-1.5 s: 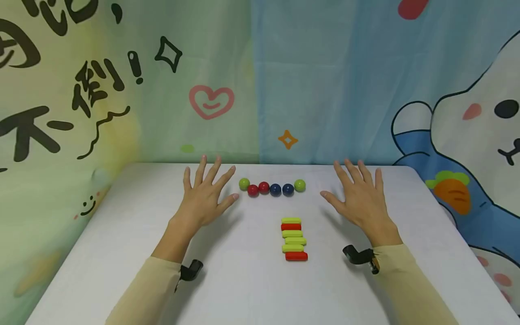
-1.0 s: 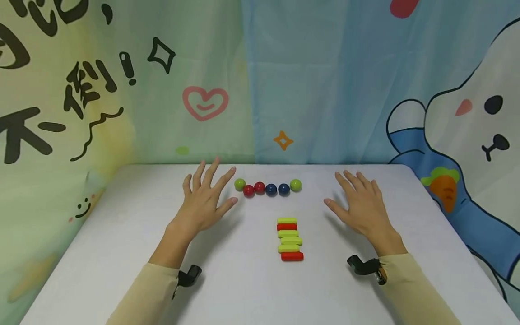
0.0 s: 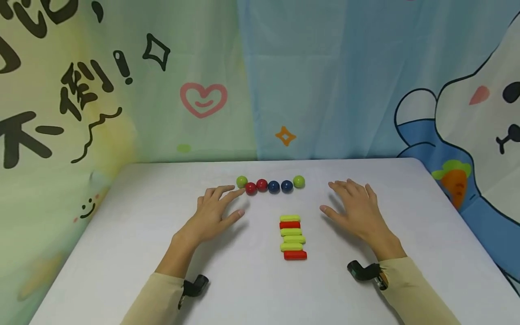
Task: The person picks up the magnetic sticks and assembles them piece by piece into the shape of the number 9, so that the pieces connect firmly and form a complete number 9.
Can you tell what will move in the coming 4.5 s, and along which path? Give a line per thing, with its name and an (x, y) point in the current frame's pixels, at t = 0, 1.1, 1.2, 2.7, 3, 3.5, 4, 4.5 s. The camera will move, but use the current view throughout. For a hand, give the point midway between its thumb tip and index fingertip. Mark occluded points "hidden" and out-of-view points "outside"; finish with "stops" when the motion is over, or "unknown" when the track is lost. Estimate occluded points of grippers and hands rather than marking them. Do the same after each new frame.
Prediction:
yellow-green magnetic stick: (290, 218) (290, 218) (290, 218) (282, 217) (281, 215) (277, 211) (278, 210) (276, 206)
left hand: (251, 200) (268, 207) (271, 208) (283, 214) (283, 214) (279, 210) (279, 208) (276, 207)
right hand: (331, 195) (313, 201) (311, 203) (295, 211) (293, 209) (289, 209) stops

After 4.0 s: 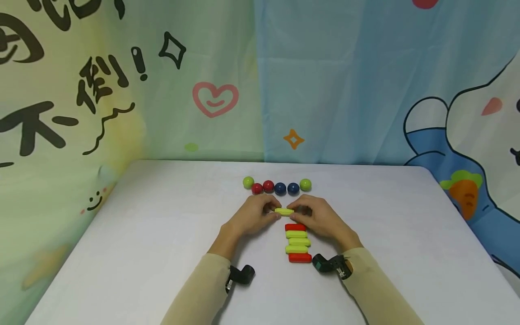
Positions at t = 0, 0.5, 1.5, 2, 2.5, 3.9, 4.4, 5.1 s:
dark blue magnetic ball: (293, 189) (293, 189) (293, 189) (293, 189) (293, 190) (300, 205) stops
left hand: (285, 210) (283, 209) (283, 206) (283, 207) (282, 206) (282, 205) (282, 204) (279, 200)
right hand: (295, 211) (294, 209) (294, 201) (293, 189) (295, 191) (303, 204) stops

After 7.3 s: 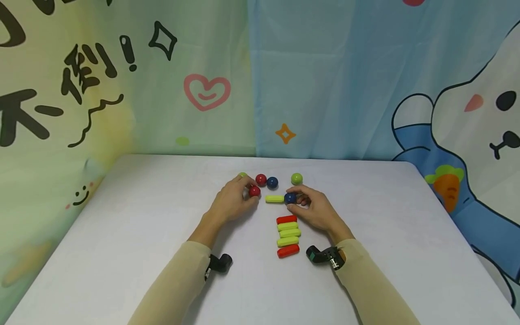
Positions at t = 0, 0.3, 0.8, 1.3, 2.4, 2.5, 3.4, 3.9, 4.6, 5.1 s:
red magnetic stick: (287, 219) (287, 219) (287, 219) (287, 219) (287, 219) (287, 219) (281, 219) (271, 218) (255, 211) (257, 208)
left hand: (263, 191) (266, 196) (268, 198) (270, 196) (290, 214) (290, 214) (286, 219) (278, 218) (258, 210) (260, 210)

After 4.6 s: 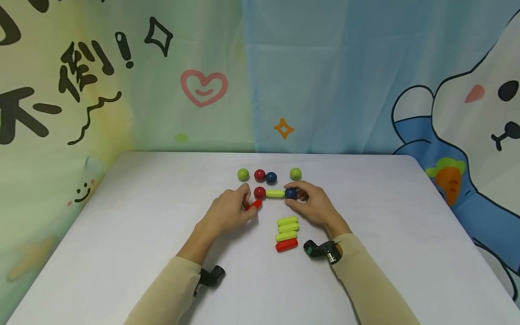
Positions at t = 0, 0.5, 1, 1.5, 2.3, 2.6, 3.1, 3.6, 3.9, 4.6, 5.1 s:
left hand: (256, 205) (259, 205) (266, 207) (268, 208) (263, 191) (267, 177) (267, 172) (268, 171) (269, 173) (268, 173) (264, 169)

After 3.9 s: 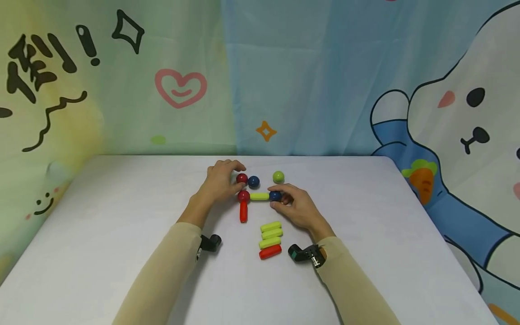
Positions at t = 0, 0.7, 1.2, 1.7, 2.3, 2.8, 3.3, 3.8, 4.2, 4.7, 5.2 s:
red magnetic ball: (242, 179) (240, 176) (236, 173) (235, 176) (226, 193) (224, 209) (225, 222) (229, 228) (233, 228) (238, 227) (239, 227)
left hand: (251, 176) (251, 177) (246, 172) (245, 174) (237, 190) (234, 206) (235, 219) (238, 226) (239, 226) (245, 222) (247, 223)
right hand: (276, 196) (276, 195) (275, 195) (267, 194) (257, 199) (251, 203) (249, 205) (249, 205) (247, 205) (247, 205) (251, 201)

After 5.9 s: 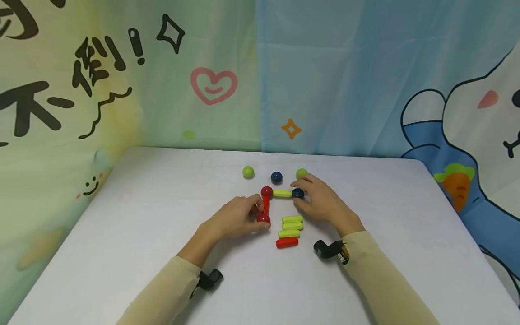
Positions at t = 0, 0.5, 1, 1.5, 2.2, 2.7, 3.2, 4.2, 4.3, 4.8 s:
right hand: (297, 193) (298, 193) (297, 191) (299, 191) (301, 192) (301, 208) (301, 217) (301, 216) (299, 216) (293, 216)

